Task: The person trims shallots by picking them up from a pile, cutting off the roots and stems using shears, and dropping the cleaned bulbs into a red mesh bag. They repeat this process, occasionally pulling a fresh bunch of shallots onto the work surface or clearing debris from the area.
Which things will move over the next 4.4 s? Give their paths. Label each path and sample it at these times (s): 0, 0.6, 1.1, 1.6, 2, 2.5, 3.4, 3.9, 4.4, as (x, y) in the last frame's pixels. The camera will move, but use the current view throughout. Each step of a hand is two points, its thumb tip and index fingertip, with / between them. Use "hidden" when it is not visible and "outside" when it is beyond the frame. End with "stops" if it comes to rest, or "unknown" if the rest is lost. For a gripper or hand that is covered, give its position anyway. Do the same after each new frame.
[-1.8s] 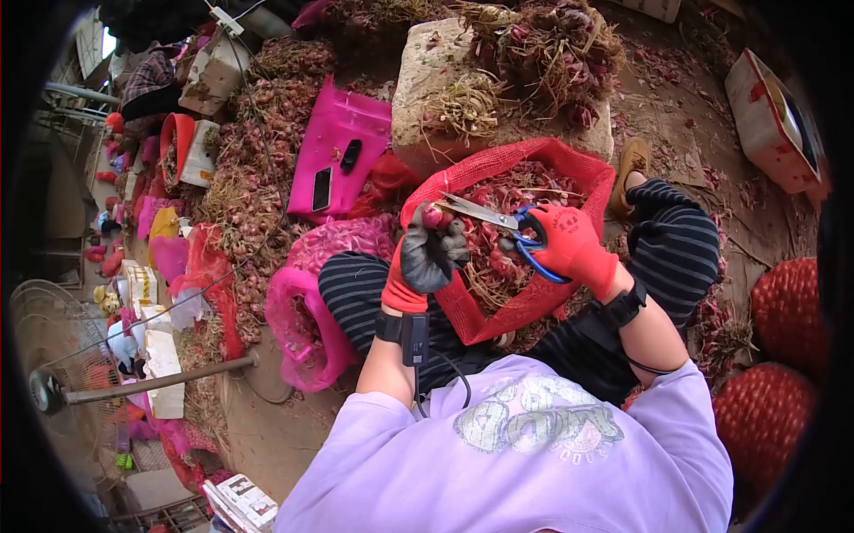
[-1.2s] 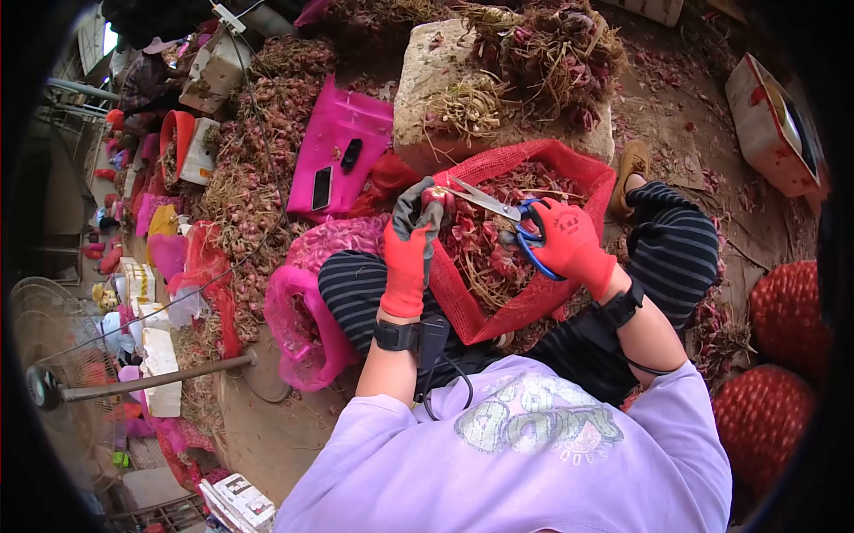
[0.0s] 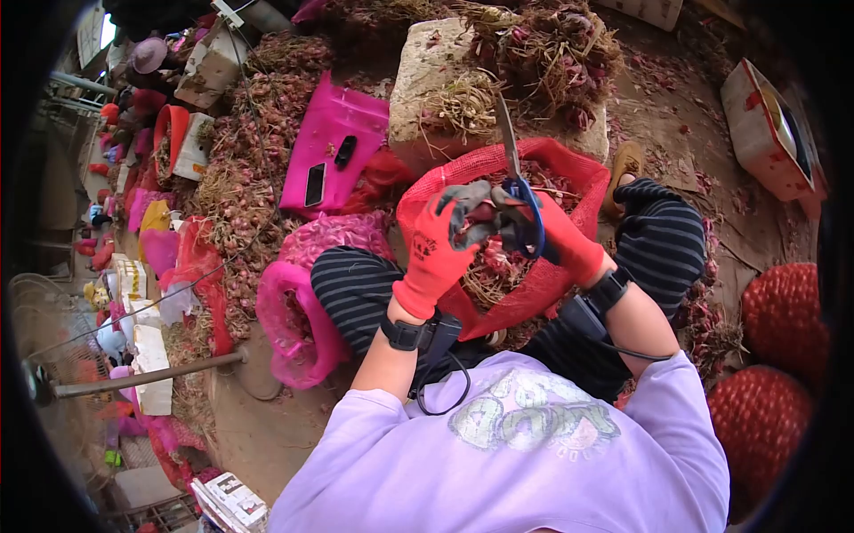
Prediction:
blue-handled shears: (516, 180) (505, 192) (514, 187) (505, 185) (486, 210) (483, 212) (503, 190) (514, 175) (513, 176)
small red shallot: (480, 213) (476, 203) (461, 209) (462, 213) (467, 217) (457, 220) (472, 219) (473, 204) (473, 207)
left hand: (475, 225)/(474, 190) (464, 222)/(464, 197) (440, 214)/(441, 192) (442, 212)/(448, 200) (452, 219)/(459, 210) (448, 221)/(447, 205) (458, 218)/(462, 207) (466, 212)/(465, 195) (476, 223)/(465, 183)
right hand: (504, 195)/(495, 204) (484, 210)/(478, 187) (485, 216)/(474, 193) (486, 212)/(475, 205) (476, 229)/(480, 212) (488, 229)/(488, 202) (495, 213)/(485, 210) (497, 196)/(492, 189) (499, 195)/(488, 195)

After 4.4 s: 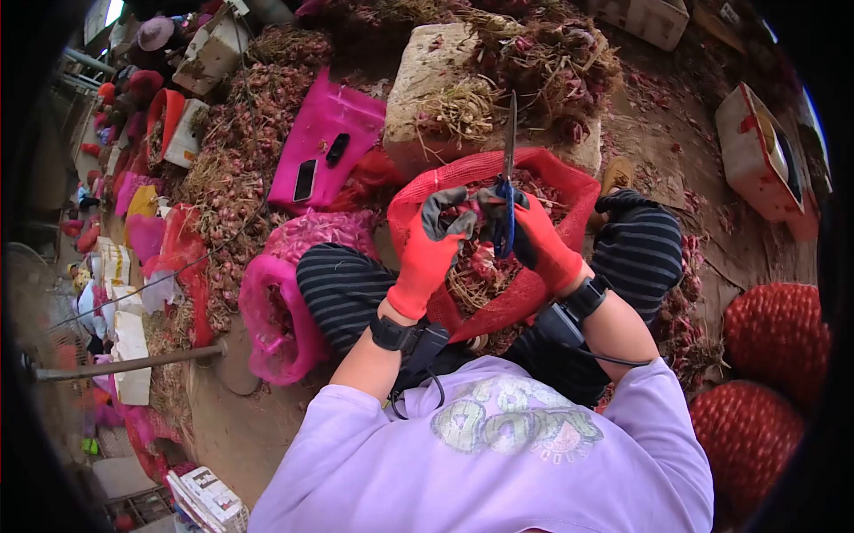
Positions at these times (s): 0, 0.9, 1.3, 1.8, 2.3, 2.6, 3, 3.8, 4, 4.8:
blue-handled shears: (507, 183) (518, 164) (536, 157) (544, 140) (527, 129) (489, 124) (473, 148) (477, 130) (488, 132) (505, 158)
shallot bunch with pale dry stalks: (460, 111) (460, 111) (460, 111) (446, 81) (456, 96) (461, 103) (429, 93) (459, 99) (448, 90) (457, 95)
left hand: (467, 226)/(459, 187) (270, 296)/(272, 286) (422, 144)/(407, 112) (423, 84)/(435, 101) (438, 137)/(441, 134) (441, 143)/(447, 134) (414, 135)/(391, 115) (421, 145)/(405, 123) (413, 133)/(374, 117) (387, 122)/(389, 127)
right hand: (492, 200)/(481, 200) (500, 182)/(487, 179) (519, 177)/(512, 172) (527, 155)/(521, 160) (510, 141)/(507, 128) (478, 133)/(475, 134) (467, 154)/(467, 188) (474, 136)/(476, 154) (490, 136)/(502, 149) (498, 156)/(500, 189)

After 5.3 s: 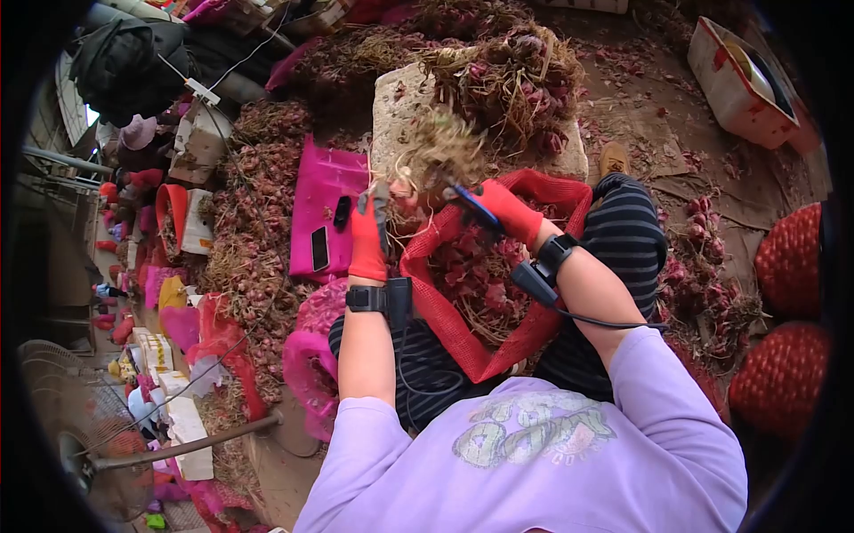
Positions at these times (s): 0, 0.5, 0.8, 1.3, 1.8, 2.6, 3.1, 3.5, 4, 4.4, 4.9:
blue-handled shears: (460, 191) (471, 189) (439, 185) (484, 166) (474, 202) (473, 190) (467, 197) (484, 177) (512, 158) (519, 156) (551, 142)
shallot bunch with pale dry stalks: (438, 151) (466, 145) (466, 145) (466, 145) (466, 145) (466, 145) (466, 145) (466, 145) (466, 145) (466, 145) (471, 133)
red shallot with dry roots: hidden (380, 213) (410, 212) (395, 204) (388, 203) (388, 201) (386, 200) (380, 191) (350, 207) (397, 143) (399, 144)
left hand: (371, 195)/(373, 191) (363, 221)/(375, 212) (405, 215)/(418, 204) (385, 201)/(398, 193) (375, 203)/(380, 190) (378, 209)/(380, 199) (377, 207)/(380, 191) (373, 194)/(379, 184) (332, 210)/(342, 198) (381, 143)/(379, 135) (438, 153)/(426, 131)
right hand: (457, 201)/(466, 215) (470, 216)/(490, 201) (442, 211)/(437, 194) (471, 172)/(469, 174) (484, 224)/(494, 208) (473, 211)/(492, 196) (485, 221)/(501, 201) (487, 198)/(505, 193) (516, 176)/(536, 178) (523, 173)/(545, 174) (550, 164)/(570, 160)

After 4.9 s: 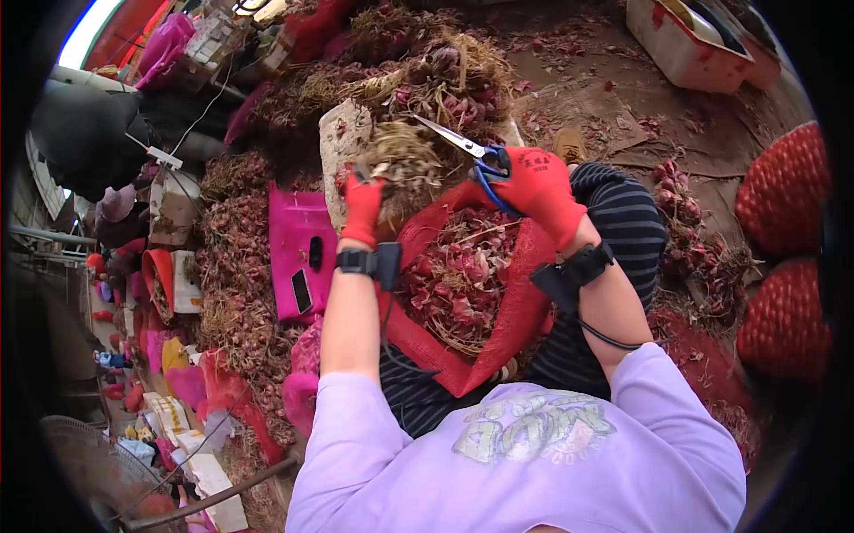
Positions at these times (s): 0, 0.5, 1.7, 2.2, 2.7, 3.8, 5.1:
blue-handled shears: (478, 152) (536, 158) (445, 187) (511, 255) (558, 306) (580, 234) (512, 232)
shallot bunch with pale dry stalks: (403, 160) (323, 222) (264, 295) (225, 300) (433, 219) (529, 266) (529, 266)
left hand: (382, 183)/(367, 165) (304, 265)/(322, 252) (267, 328)/(274, 310) (233, 331)/(250, 285) (414, 275)/(420, 243) (474, 242)/(484, 225) (510, 315)/(510, 288)
right hand: (480, 175)/(503, 164) (538, 182)/(552, 174) (460, 221)/(440, 200) (534, 281)/(521, 260) (584, 307)/(574, 289) (597, 256)/(592, 237) (537, 237)/(539, 218)

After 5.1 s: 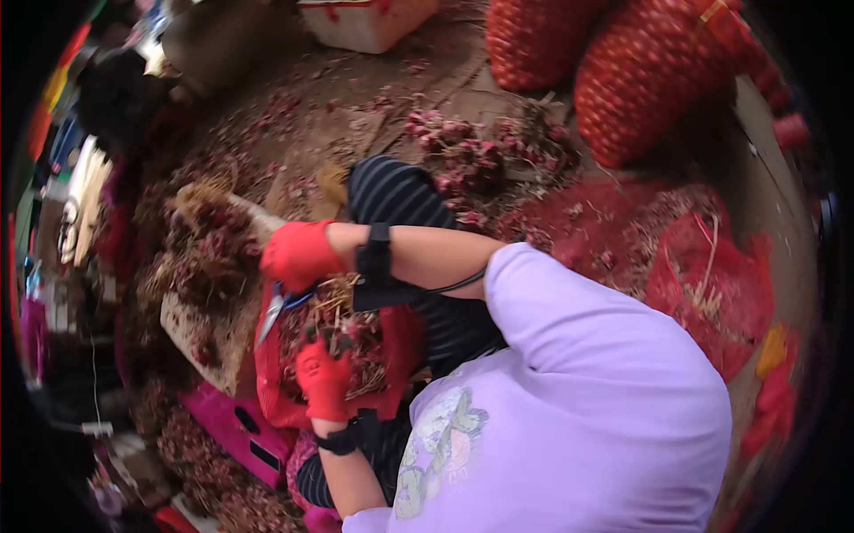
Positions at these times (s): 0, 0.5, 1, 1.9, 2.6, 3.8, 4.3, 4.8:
blue-handled shears: (278, 302) (224, 338) (232, 327) (249, 390) (197, 301) (205, 326) (216, 347) (213, 269)
red shallot with dry roots: (205, 354) (205, 354) (205, 354) (205, 354) (205, 354) (228, 371) (239, 363) (284, 368)
shallot with loose pink skin: hidden hidden hidden hidden hidden (223, 357) (221, 329) (220, 300)
left hand: (351, 350)/(333, 333) (359, 354)/(356, 331) (298, 369)/(276, 344) (245, 392)/(237, 372) (345, 383)/(321, 362) (212, 379)/(216, 364) (227, 373)/(233, 357) (278, 373)/(280, 366)
right hand: (296, 289)/(288, 275) (252, 340)/(250, 324) (261, 334)/(257, 316) (281, 379)/(265, 367) (218, 312)/(206, 298) (225, 345)/(218, 338) (236, 357)/(225, 347) (219, 289)/(218, 296)

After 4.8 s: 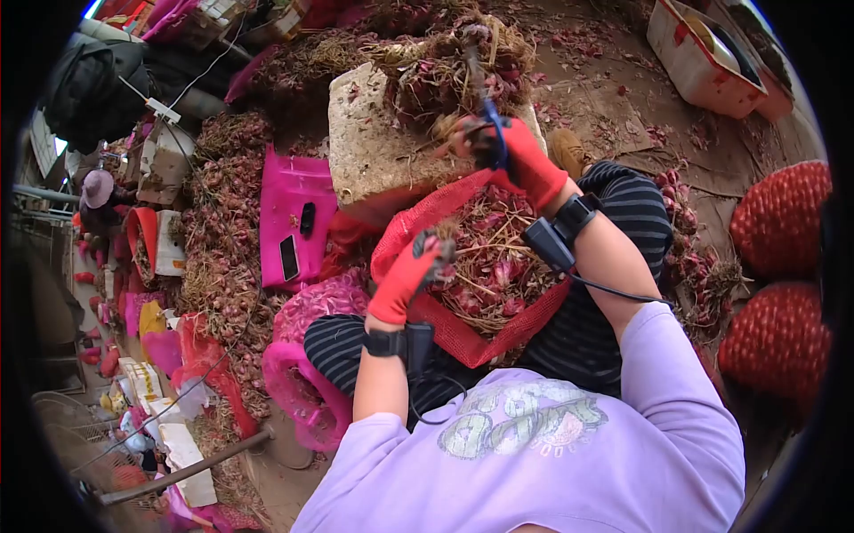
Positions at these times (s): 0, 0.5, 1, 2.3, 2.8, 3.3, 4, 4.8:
blue-handled shears: (488, 109) (416, 144) (453, 160) (473, 215) (495, 257) (487, 254) (496, 253) (499, 236)
red shallot with dry roots: (442, 244) (415, 249) (411, 250) (444, 258) (408, 243) (438, 248) (446, 253) (462, 255)
shallot with loose pink skin: (458, 136) (446, 146) (437, 154) stops
left hand: (437, 244)/(440, 238) (414, 248)/(418, 232) (434, 255)/(409, 225) (433, 254)/(437, 241) (383, 240)/(397, 240) (417, 250)/(424, 243) (423, 257)/(430, 244) (443, 242)/(453, 239)
right hand: (475, 129)/(462, 131) (441, 164)/(438, 132) (462, 190)/(461, 177) (468, 235)/(460, 235) (496, 284)/(508, 261) (494, 282)/(507, 254) (497, 276)/(508, 266) (494, 262)/(498, 261)

